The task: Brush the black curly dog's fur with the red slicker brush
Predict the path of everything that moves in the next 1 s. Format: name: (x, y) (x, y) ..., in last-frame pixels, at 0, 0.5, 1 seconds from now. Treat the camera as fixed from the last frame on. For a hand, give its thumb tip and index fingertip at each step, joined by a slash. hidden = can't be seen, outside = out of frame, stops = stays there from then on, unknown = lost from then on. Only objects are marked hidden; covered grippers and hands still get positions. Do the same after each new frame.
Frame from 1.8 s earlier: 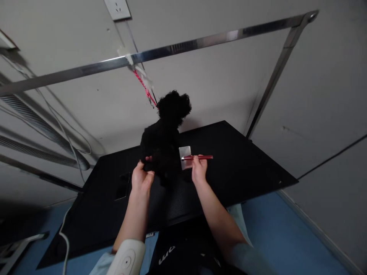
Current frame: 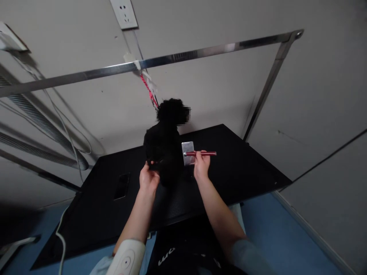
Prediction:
red slicker brush: (194, 154) (175, 165) (191, 161)
right hand: (193, 154)/(196, 154) (183, 160)/(186, 157) (190, 160)/(193, 158)

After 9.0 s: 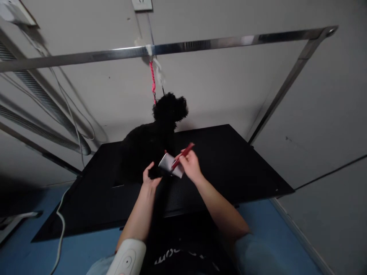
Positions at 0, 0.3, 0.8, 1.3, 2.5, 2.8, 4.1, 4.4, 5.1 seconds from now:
red slicker brush: (177, 161) (181, 166) (177, 174) (169, 167) (167, 167) (170, 168) (192, 180) (195, 192) (196, 163)
black curly dog: (152, 140) (151, 142) (151, 143) (150, 145) (151, 142) (149, 143) (153, 144) (156, 141) (164, 144)
left hand: (154, 161)/(160, 152) (154, 163)/(160, 158) (155, 168)/(155, 163) (150, 182)/(149, 180) (130, 204)/(129, 217) (137, 207)/(137, 224) (166, 174)/(167, 173) (178, 139)/(181, 145) (179, 151)/(182, 156)
right hand: (180, 157)/(183, 153) (183, 163)/(187, 161) (184, 169)/(186, 168) (175, 164)/(177, 159) (169, 169)/(168, 170) (172, 169)/(173, 168) (196, 177)/(199, 178) (195, 192)/(195, 191) (195, 171)/(193, 167)

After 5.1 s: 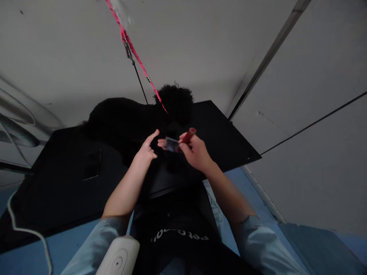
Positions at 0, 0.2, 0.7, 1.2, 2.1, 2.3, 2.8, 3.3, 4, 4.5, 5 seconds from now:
red slicker brush: (179, 141) (172, 172) (176, 179) (172, 156) (172, 125) (180, 125) (165, 140) (157, 135) (159, 142) (178, 179) (175, 179)
black curly dog: (138, 122) (143, 123) (150, 117) (147, 120) (139, 110) (145, 97) (141, 98) (140, 98) (138, 99) (145, 101) (141, 96)
left hand: (158, 130)/(163, 135) (156, 135)/(163, 138) (153, 146)/(154, 154) (152, 145)/(154, 147) (151, 141)/(148, 145) (148, 136)/(148, 141) (135, 134)/(146, 143) unknown
right hand: (178, 150)/(175, 146) (176, 160)/(173, 156) (179, 165)/(178, 159) (179, 150)/(179, 145) (175, 126)/(174, 125) (182, 120)/(182, 116) (170, 131)/(171, 131) (156, 128)/(155, 123) (157, 138)/(157, 130) (172, 171)/(173, 170) (181, 175)/(180, 173)

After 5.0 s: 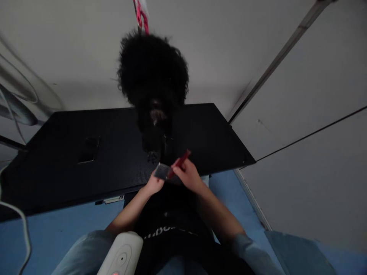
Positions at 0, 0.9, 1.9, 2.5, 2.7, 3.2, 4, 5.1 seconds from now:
red slicker brush: (172, 170) (166, 144) (143, 169) (137, 171) (133, 168) (137, 159) (139, 158) (123, 136)
black curly dog: (150, 87) (145, 78) (123, 112) (121, 109) (123, 103) (120, 106) (121, 101) (128, 107)
right hand: (178, 166)/(177, 165) (165, 138)/(169, 137) (151, 154)/(151, 150) (143, 160)/(144, 156) (141, 158)/(142, 155) (141, 150)/(143, 148) (143, 149)/(145, 144) (130, 132)/(130, 128)

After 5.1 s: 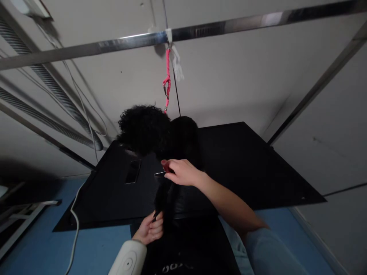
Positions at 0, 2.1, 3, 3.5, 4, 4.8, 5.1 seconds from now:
red slicker brush: (164, 169) (162, 186) (155, 193) (167, 188) (190, 150) (179, 172) (178, 180)
black curly dog: (165, 138) (168, 137) (170, 135) (172, 134) (166, 136) (169, 135) (172, 137)
left hand: (157, 211)/(155, 220) (132, 186)/(146, 177) unknown
right hand: (170, 165)/(170, 161) (177, 176)/(179, 175) (170, 180)/(172, 179) (173, 180)/(175, 178) (183, 155)/(185, 152) (184, 170)/(185, 169) (186, 188)/(182, 180)

